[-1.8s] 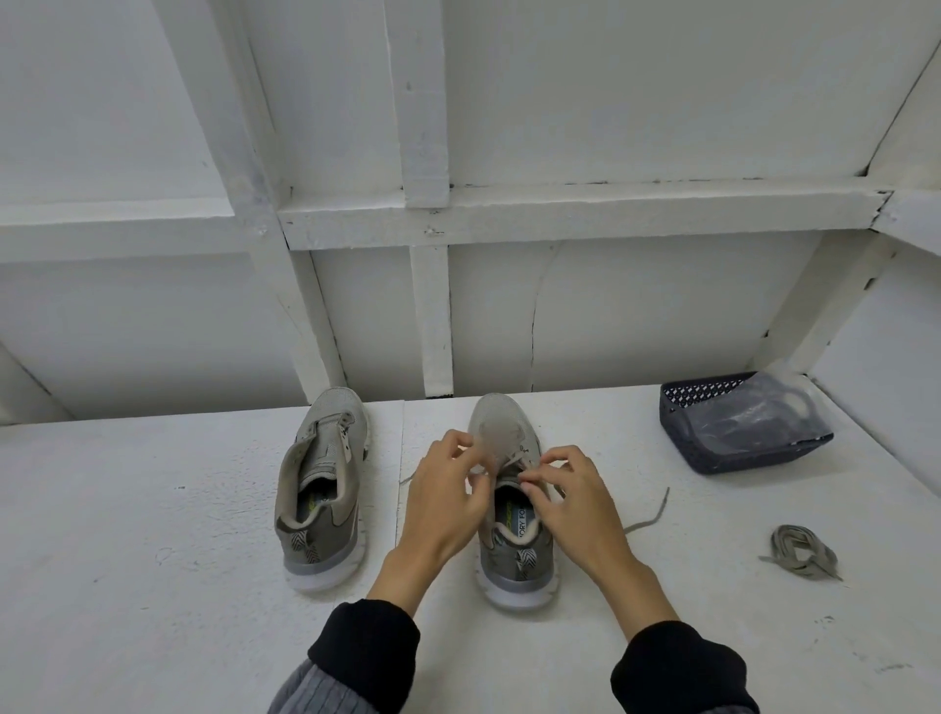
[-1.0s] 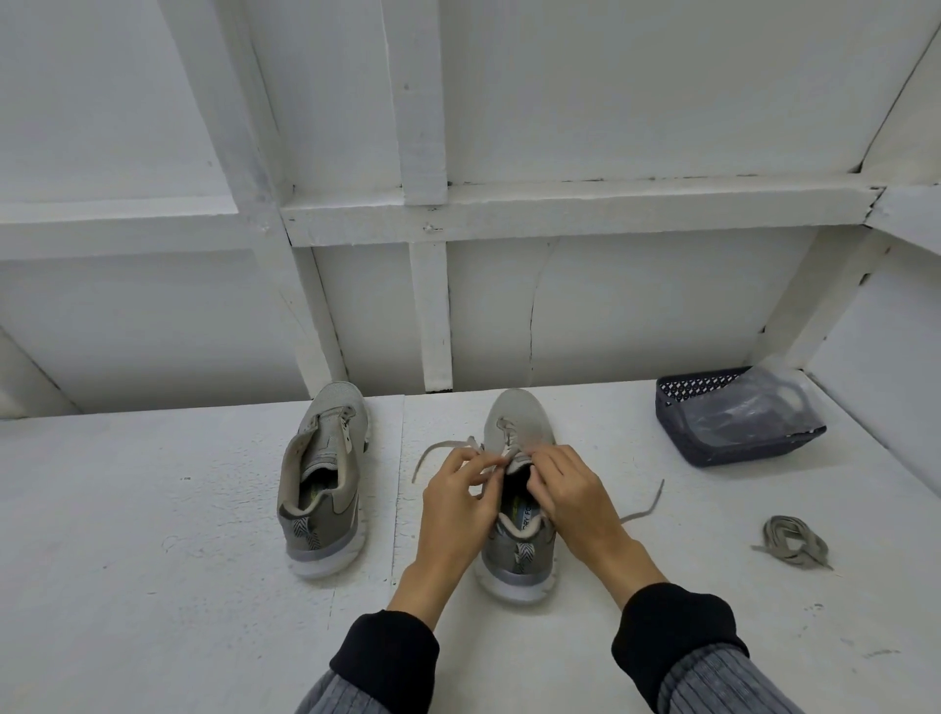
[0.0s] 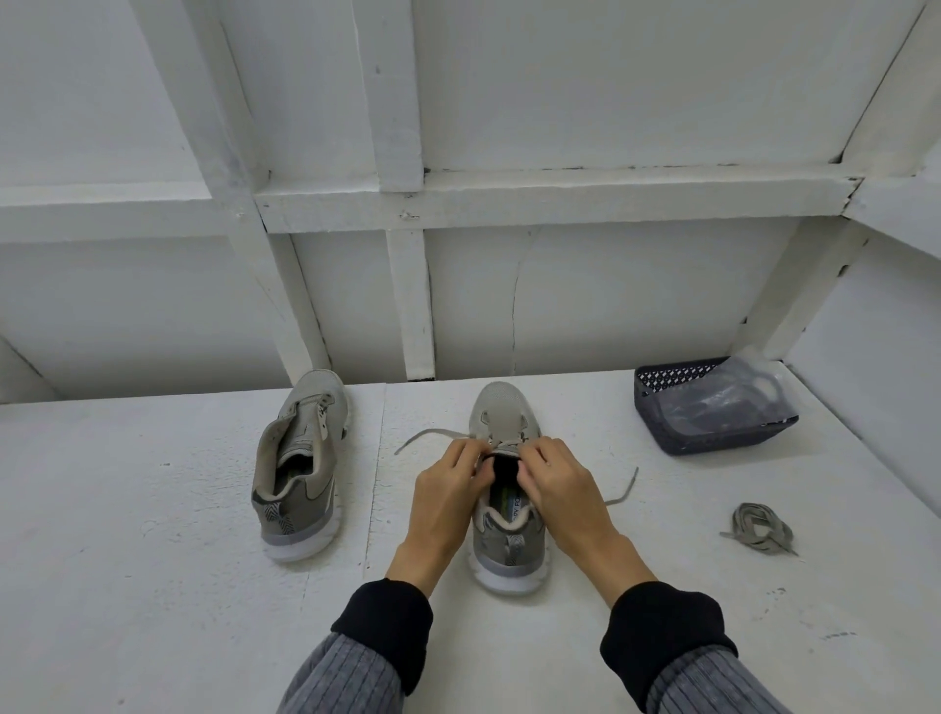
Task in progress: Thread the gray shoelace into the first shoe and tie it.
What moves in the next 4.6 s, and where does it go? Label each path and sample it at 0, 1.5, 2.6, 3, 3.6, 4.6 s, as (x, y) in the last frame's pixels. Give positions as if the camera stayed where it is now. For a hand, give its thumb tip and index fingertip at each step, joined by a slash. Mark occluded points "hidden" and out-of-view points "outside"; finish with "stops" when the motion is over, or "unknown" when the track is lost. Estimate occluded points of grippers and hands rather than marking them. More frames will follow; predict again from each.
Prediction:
gray shoelace: (504, 440) (519, 418) (526, 416) (525, 412) (516, 430) (512, 427)
left hand: (489, 458)/(488, 450) (488, 361)/(475, 363) (531, 396)/(532, 412) (510, 395)/(521, 371) (423, 424)/(429, 428) (491, 425)/(493, 442)
right hand: (523, 466)/(521, 458) (565, 371)/(555, 368) (539, 377)/(531, 383) (537, 376)/(543, 370) (605, 400)/(598, 400) (536, 443)/(534, 455)

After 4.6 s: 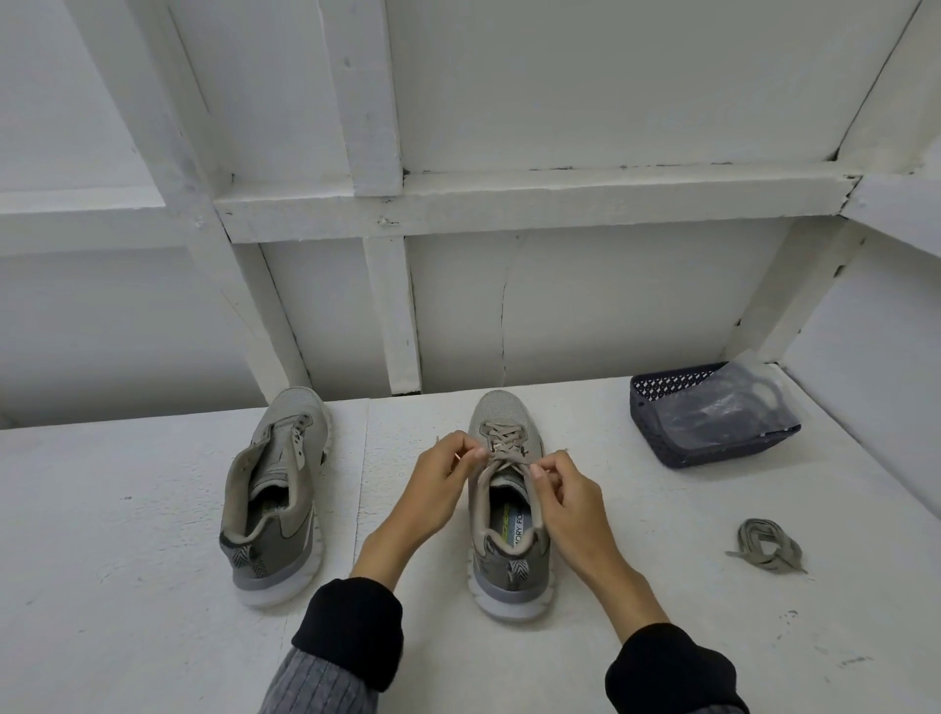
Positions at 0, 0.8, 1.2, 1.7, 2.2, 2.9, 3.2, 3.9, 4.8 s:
gray sneaker: (509, 508) (509, 508) (509, 508) (509, 508) (509, 508) (509, 508) (509, 508) (509, 508) (600, 467)
gray shoelace: (506, 450) (506, 453) (505, 457) (506, 452) (510, 452) (507, 450) (507, 446) (503, 460) (586, 424)
left hand: (483, 447)/(485, 465) (484, 454)/(488, 466) (466, 459)/(466, 485) (491, 408)/(500, 421) (508, 436)/(495, 427) (502, 427)/(506, 431) (488, 422)/(507, 419) (416, 479)/(435, 481) (553, 459)/(564, 458)
right hand: (531, 466)/(529, 479) (537, 466)/(536, 478) (549, 477)/(545, 496) (541, 406)/(526, 402) (522, 437)/(513, 432) (520, 443)/(504, 451) (524, 438)/(518, 423) (587, 460)/(584, 464) (678, 479)/(663, 461)

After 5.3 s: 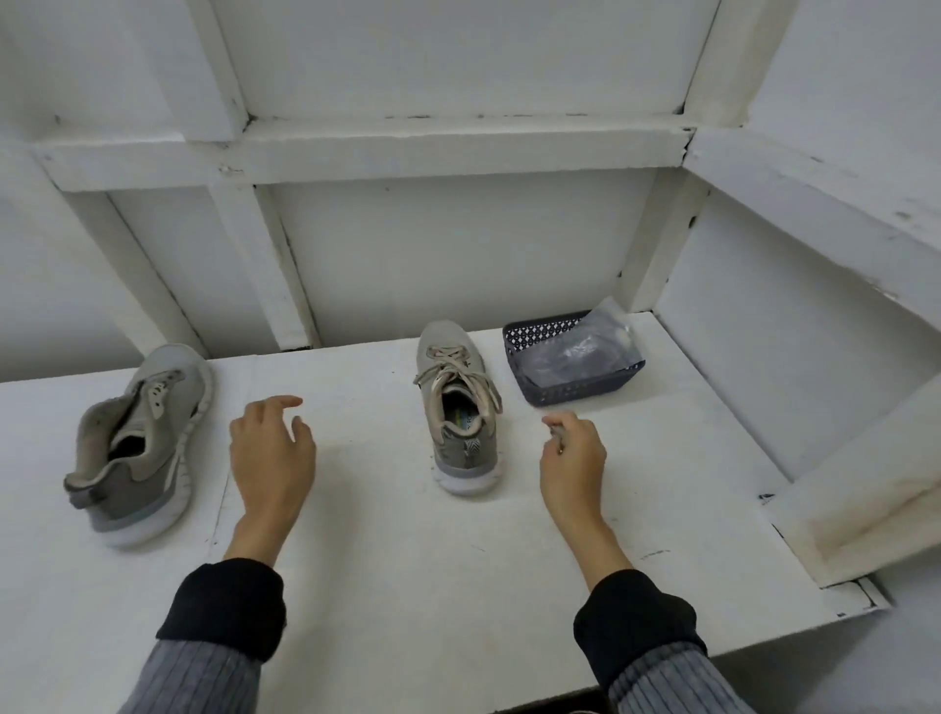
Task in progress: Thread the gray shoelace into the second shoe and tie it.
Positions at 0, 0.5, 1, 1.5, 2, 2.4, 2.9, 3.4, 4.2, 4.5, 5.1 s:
gray sneaker: (143, 445) (141, 424) (299, 427) (296, 458) stops
gray shoelace: (559, 436) (330, 421) (368, 404) (337, 367) (324, 369) (308, 361) (301, 361) (308, 363) (293, 364) (309, 351) (365, 386)
left hand: (293, 422)/(294, 403) (148, 439)/(136, 418) (332, 434)/(321, 426) (312, 360)/(316, 351) (320, 357)/(322, 338) (302, 352)/(310, 345) (298, 345)/(309, 342) (302, 345)/(312, 351) (301, 340)/(299, 358) (307, 353)/(327, 342) (280, 345)/(301, 336)
right hand: (562, 439)/(545, 418) (332, 419)/(305, 410) (362, 406)/(352, 385) (340, 360)/(333, 361) (326, 360)/(328, 357) (344, 357)/(346, 348) (314, 372)/(326, 376) (380, 374)/(368, 368) (337, 356)/(333, 366) (343, 358)/(339, 372) (403, 367)/(398, 376)

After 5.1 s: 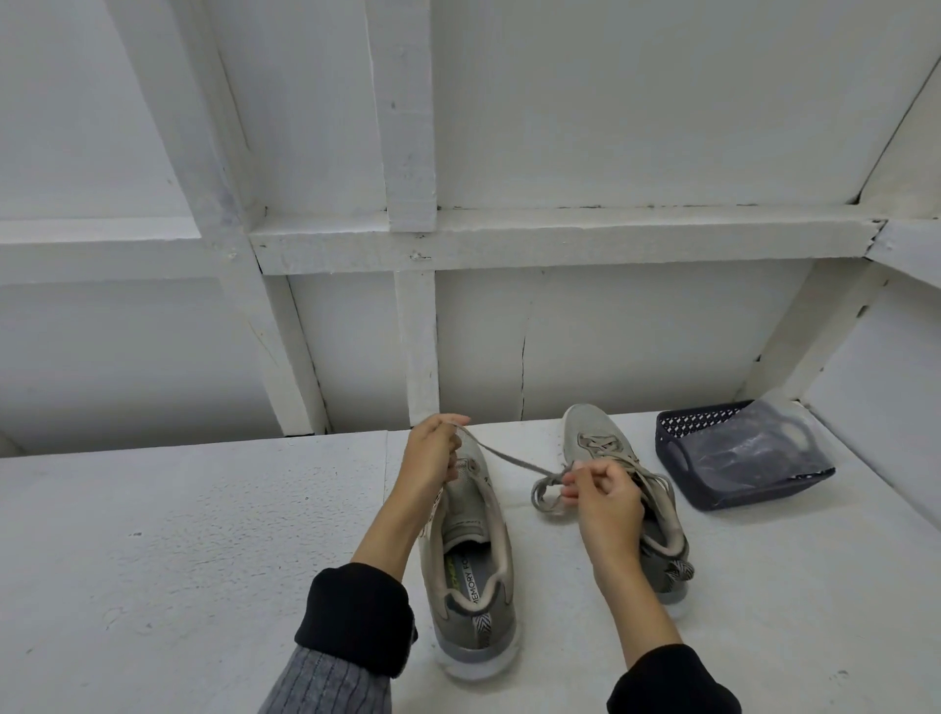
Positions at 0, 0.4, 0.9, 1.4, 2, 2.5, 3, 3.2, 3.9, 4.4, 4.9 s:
gray shoelace: (547, 486) (505, 451) (532, 510) (528, 497) (553, 489) (553, 487) (553, 488) (552, 487) (501, 491) (529, 496) (528, 498)
left hand: (447, 431)/(470, 423) (475, 427)/(493, 426) (422, 488)/(440, 482) (418, 453)/(426, 456) (442, 454)/(448, 450) (453, 481)/(454, 472) (455, 474)/(452, 473) (434, 466)/(432, 473) (439, 483)/(424, 478) (417, 483)/(420, 492) (414, 492)/(418, 486)
right hand: (579, 464)/(574, 473) (509, 469)/(511, 436) (479, 508)/(470, 504) (562, 428)/(551, 429) (467, 463)/(460, 469) (471, 470)/(466, 476) (461, 476)/(460, 478) (459, 476)/(459, 479) (454, 413)/(445, 417) (435, 488)/(430, 499) (435, 489)/(430, 493)

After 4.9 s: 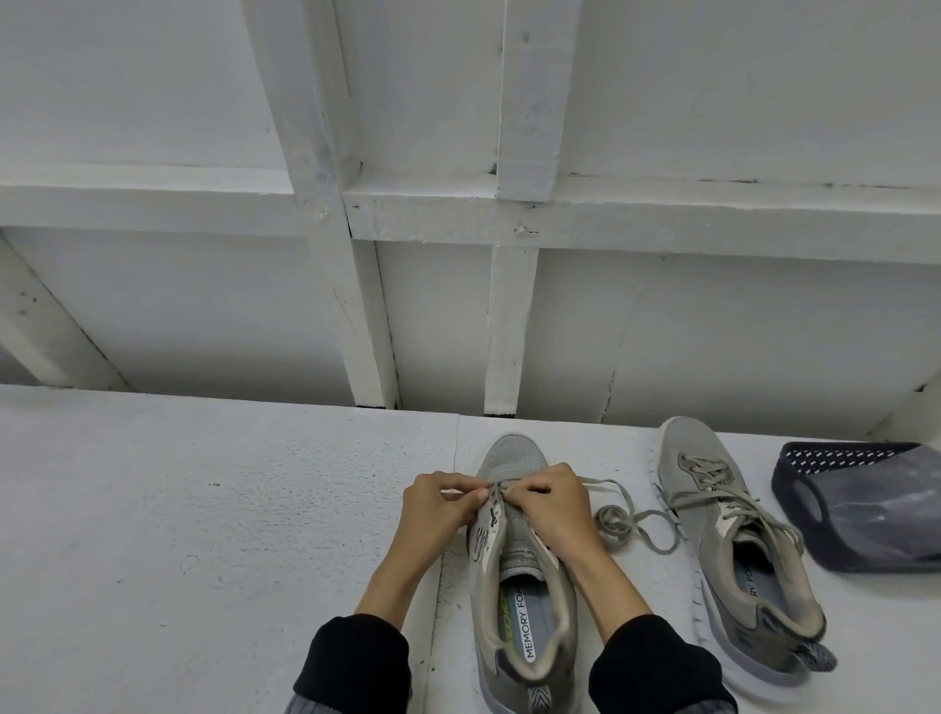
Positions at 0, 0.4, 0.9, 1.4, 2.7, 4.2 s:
gray shoelace: (616, 521) (615, 522) (613, 521) (589, 507) (563, 486) (593, 512)
left hand: (486, 492)/(490, 485) (487, 487)/(491, 486) (403, 440)/(411, 442) (427, 475)/(433, 480) (478, 473)/(477, 461) (583, 478)/(573, 505)
right hand: (509, 491)/(503, 495) (495, 491)/(486, 498) (511, 511)/(529, 498) (559, 522)/(562, 540) (565, 522)/(562, 538) (658, 395)/(633, 401)

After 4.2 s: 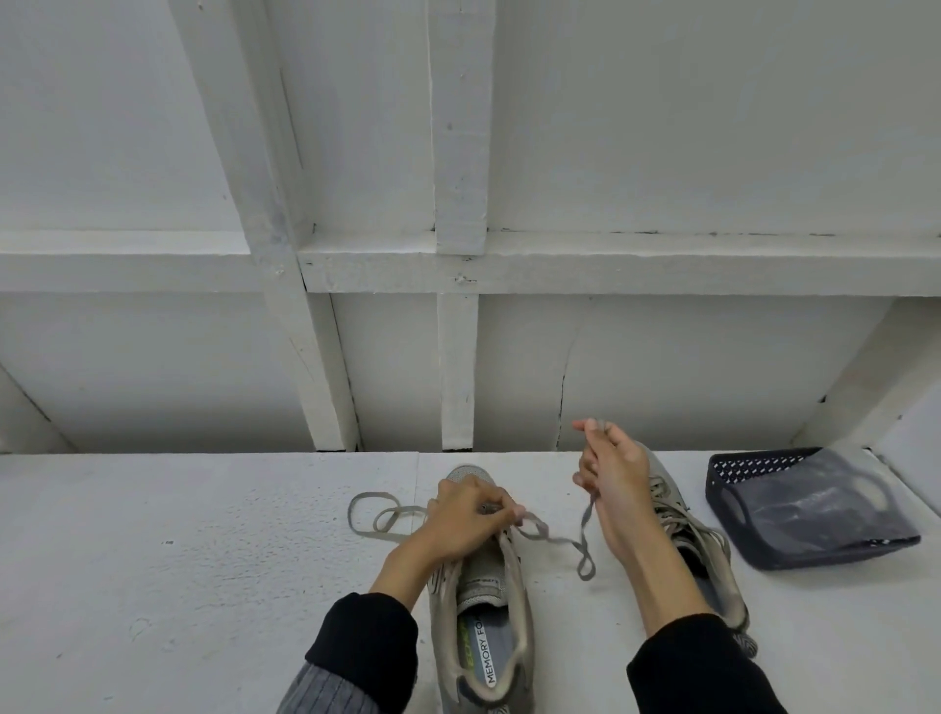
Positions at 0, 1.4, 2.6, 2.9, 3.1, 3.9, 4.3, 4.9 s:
gray shoelace: (541, 531) (511, 509) (496, 498) (482, 487) (477, 490) (487, 500) (489, 490) (483, 503)
left hand: (531, 501)/(524, 528) (442, 464)/(451, 460) (479, 468)/(482, 482) (400, 437)/(409, 445) (399, 434)/(406, 444) (471, 467)/(466, 499) (372, 420)/(376, 444) (465, 468)/(462, 504)
right hand: (590, 419)/(569, 426) (523, 510)/(517, 526) (514, 482)/(512, 500) (565, 505)/(549, 515) (555, 520)/(539, 522) (503, 467)/(500, 495) (584, 483)/(569, 503) (494, 478)/(476, 488)

